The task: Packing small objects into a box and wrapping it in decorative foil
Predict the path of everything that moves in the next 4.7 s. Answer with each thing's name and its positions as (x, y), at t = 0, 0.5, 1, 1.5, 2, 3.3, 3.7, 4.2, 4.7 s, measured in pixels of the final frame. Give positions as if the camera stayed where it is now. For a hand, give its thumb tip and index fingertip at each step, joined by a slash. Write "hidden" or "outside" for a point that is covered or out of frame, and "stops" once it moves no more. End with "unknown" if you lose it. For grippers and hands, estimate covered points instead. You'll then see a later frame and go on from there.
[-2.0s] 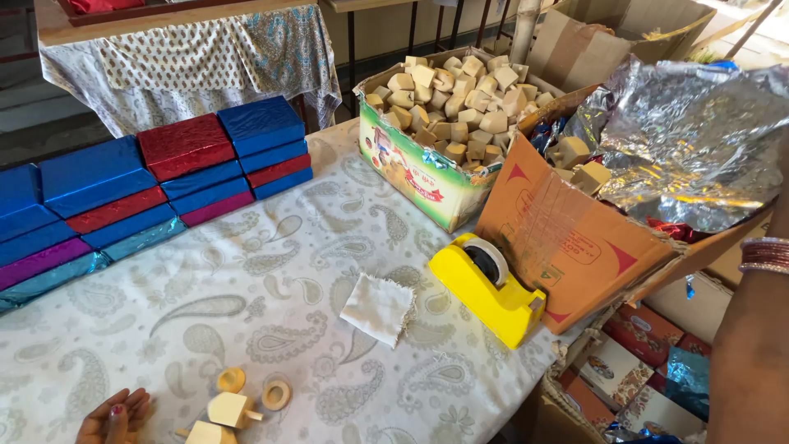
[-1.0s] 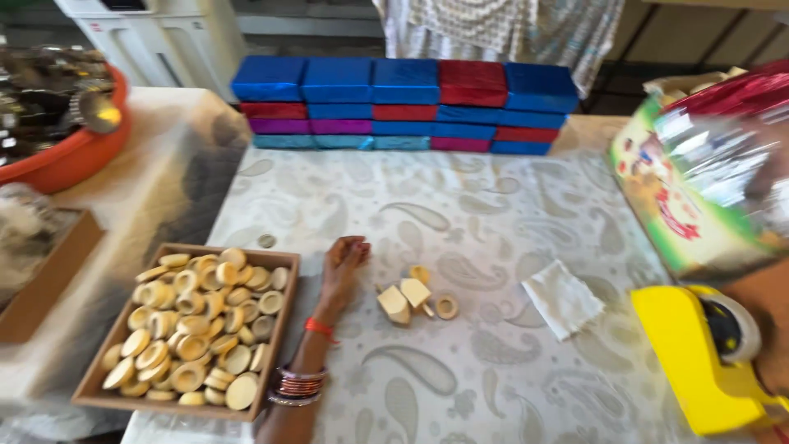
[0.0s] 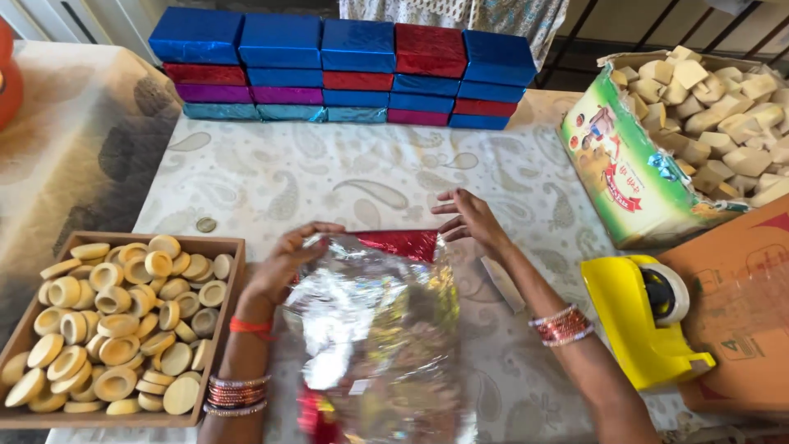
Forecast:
red and silver foil sheet: (380, 335) (343, 315) (441, 324) (421, 314) (431, 307) stops
left hand: (332, 252)/(344, 234) (285, 225)/(304, 217) (373, 231)/(379, 232) (407, 222)/(398, 207) (405, 265)/(417, 249) (400, 269)/(407, 251) (423, 266)/(408, 239) (423, 263)/(408, 237) (425, 263)/(410, 228)
right hand: (451, 197)/(434, 206) (431, 224)/(426, 209) (480, 233)/(485, 221) (403, 293)/(403, 256) (401, 305)/(401, 265) outside/(364, 403) outside/(361, 427) (402, 372)/(387, 328) outside/(399, 406)

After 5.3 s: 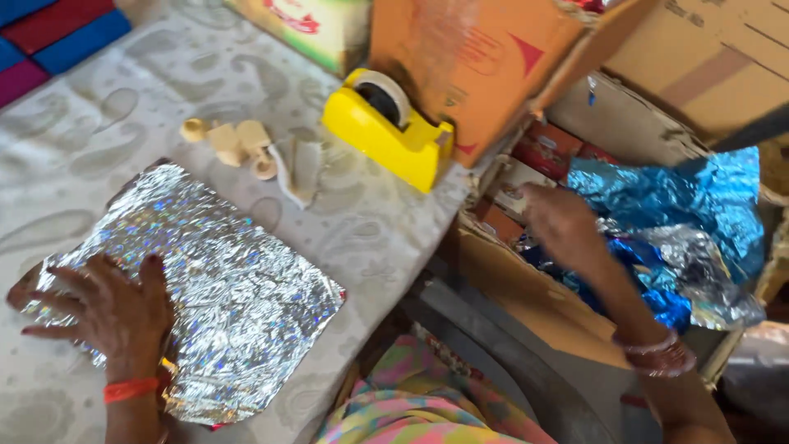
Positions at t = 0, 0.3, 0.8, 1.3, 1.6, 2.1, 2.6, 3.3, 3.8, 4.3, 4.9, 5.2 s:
red and silver foil sheet: (203, 290) (209, 292) (208, 301) (214, 319) (193, 325) (180, 351) (187, 343) stops
floral printed box lid: hidden (557, 218) (543, 207) (425, 223) (305, 240) (165, 335) (159, 339) (130, 317) (138, 305) (130, 307) (95, 328) (71, 207)
white box base with silver lining: hidden hidden hidden hidden hidden hidden hidden (194, 326) (193, 317) (188, 319) (172, 335) (169, 305)
left hand: (152, 260)/(106, 269) (150, 259)/(118, 264) (121, 277)/(87, 276) (129, 296)/(113, 295) (114, 328)/(102, 312) (36, 356)/(95, 329) (38, 356)/(104, 322) (73, 344)/(75, 325) (101, 334)/(109, 319) (91, 339)/(94, 318) (138, 361)/(25, 326) (141, 355)/(64, 319)
right hand: (528, 213)/(525, 194) (568, 185)/(561, 181) (526, 188)/(529, 195) unknown

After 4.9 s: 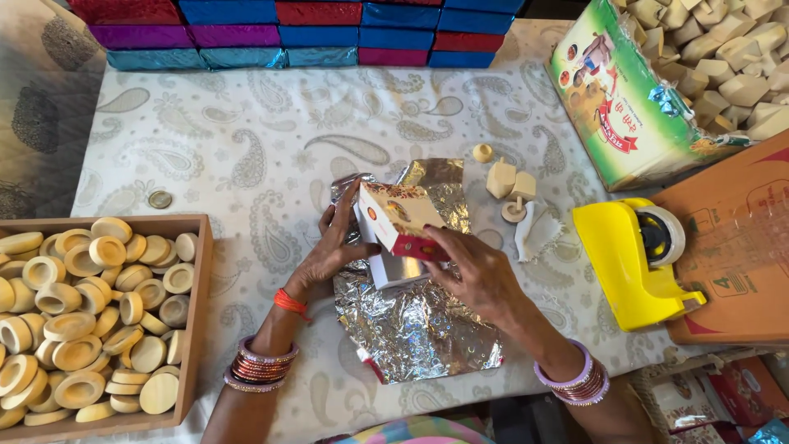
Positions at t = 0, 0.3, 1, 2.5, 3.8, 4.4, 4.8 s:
floral printed box lid: (404, 220) (460, 147) (547, 151) stops
white box base with silver lining: (394, 257) (404, 237) (407, 253) (410, 260) stops
wooden spinning top: (501, 179) (501, 179) (501, 179) (388, 237) stops
wooden spinning top: (524, 186) (524, 186) (524, 186) (524, 186) (513, 190) (500, 173) (418, 276)
left hand: (380, 255)/(356, 181) (378, 252)/(364, 194) (377, 227)/(369, 205) (370, 223)/(367, 214) (371, 224)/(367, 218) stops
right hand: (427, 263)/(430, 228) (489, 172)/(509, 145) (540, 176)/(544, 159) (395, 246)/(400, 220) (533, 198)/(506, 166) (509, 204)/(504, 156) (431, 291)/(406, 265)

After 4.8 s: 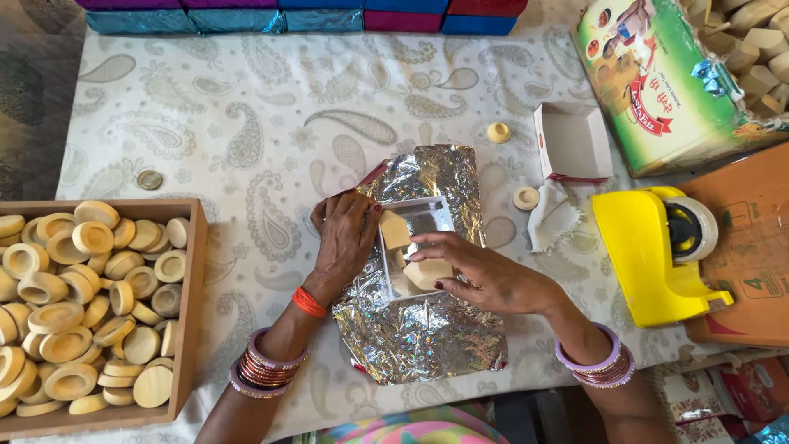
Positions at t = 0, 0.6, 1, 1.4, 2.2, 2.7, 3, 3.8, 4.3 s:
wooden spinning top: (427, 270) (413, 279) stops
small round wooden cup: (498, 131) (498, 131) (498, 131) (498, 131) (479, 143) (443, 194) (417, 228) stops
small round wooden cup: (525, 197) (525, 197) (525, 197) (525, 197) (525, 197) (525, 197) (525, 197) (433, 245) (430, 252)
right hand: (439, 288)/(414, 260) (423, 296)/(403, 269) (443, 284)/(415, 256) (437, 286)/(409, 261) (483, 161)/(479, 130) (422, 247)/(410, 223) (459, 211)/(454, 185) (436, 262)/(426, 228) (461, 222)/(454, 193)

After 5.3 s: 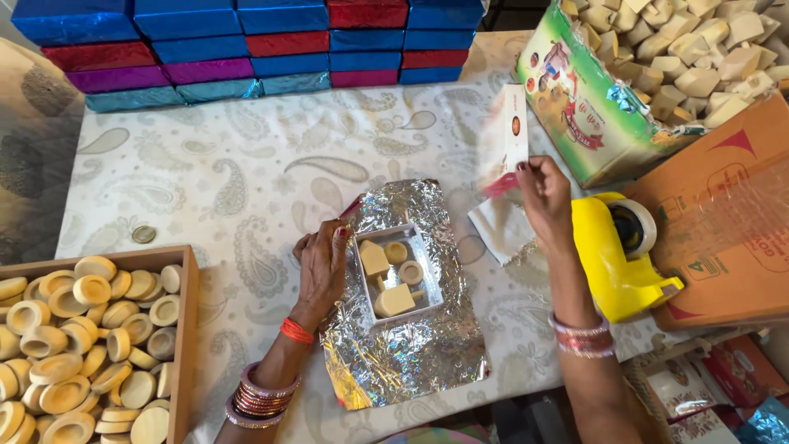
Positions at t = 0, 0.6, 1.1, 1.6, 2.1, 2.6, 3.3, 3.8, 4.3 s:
red and silver foil sheet: (402, 294) (402, 294) (402, 294) (402, 294) (402, 294) (402, 294) (402, 294) (403, 299) (388, 301)
floral printed box lid: (504, 141) (395, 262) (400, 273) (398, 274) (395, 272) (395, 272) (395, 276) (410, 271) (388, 264)
left hand: (340, 230)/(346, 226) (332, 233)/(346, 226) (363, 245)/(363, 230) (370, 251)/(363, 229) (369, 250)/(362, 230) (367, 249)/(363, 228) (362, 251)/(362, 229) (370, 251)/(362, 224) (324, 243)/(331, 211)
right hand: (514, 174)/(513, 171) (453, 281)/(442, 280) (452, 319)/(450, 285) (447, 325)/(446, 295) (395, 329)/(380, 306) (399, 327)/(382, 307) (430, 300)/(439, 259) (427, 310)/(444, 269) (404, 306)/(428, 250)

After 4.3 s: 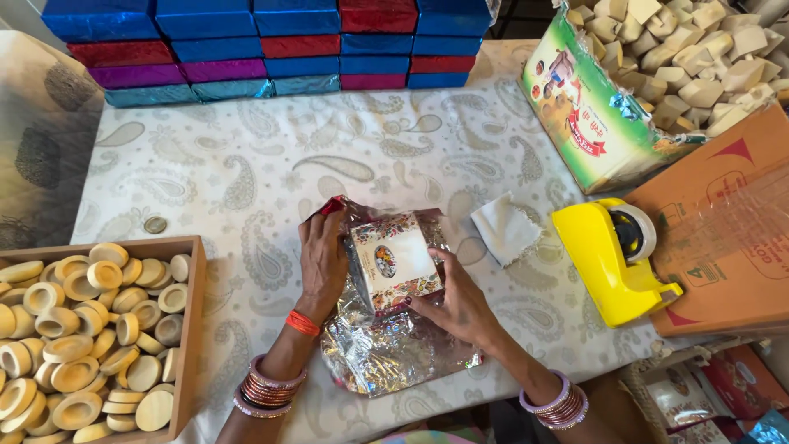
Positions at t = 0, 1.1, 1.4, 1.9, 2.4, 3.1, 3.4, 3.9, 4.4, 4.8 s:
red and silver foil sheet: (394, 298) (362, 274) (358, 272) (346, 248) (355, 241) (479, 274) (461, 276) (463, 279) (459, 272) (450, 271)
floral printed box lid: (396, 260) (380, 249) (398, 256) (427, 290) (447, 282) hidden hidden hidden hidden hidden
left hand: (334, 240)/(341, 209) (313, 216)/(324, 178) (308, 219)/(325, 180) (283, 194)/(314, 151) (349, 147)/(397, 130) (466, 342)/(459, 272) (397, 348)/(419, 310) (404, 315)/(395, 288) (423, 295)/(410, 284) (451, 292)/(432, 246)
right hand: (411, 302)/(435, 248) (373, 267)/(386, 216) (354, 275)/(346, 231) (412, 305)/(388, 259) (419, 229)/(452, 170) (528, 279)/(532, 258) (528, 305)/(526, 281) (558, 296)/(524, 258) (483, 279)/(467, 236) (440, 289)/(430, 249)

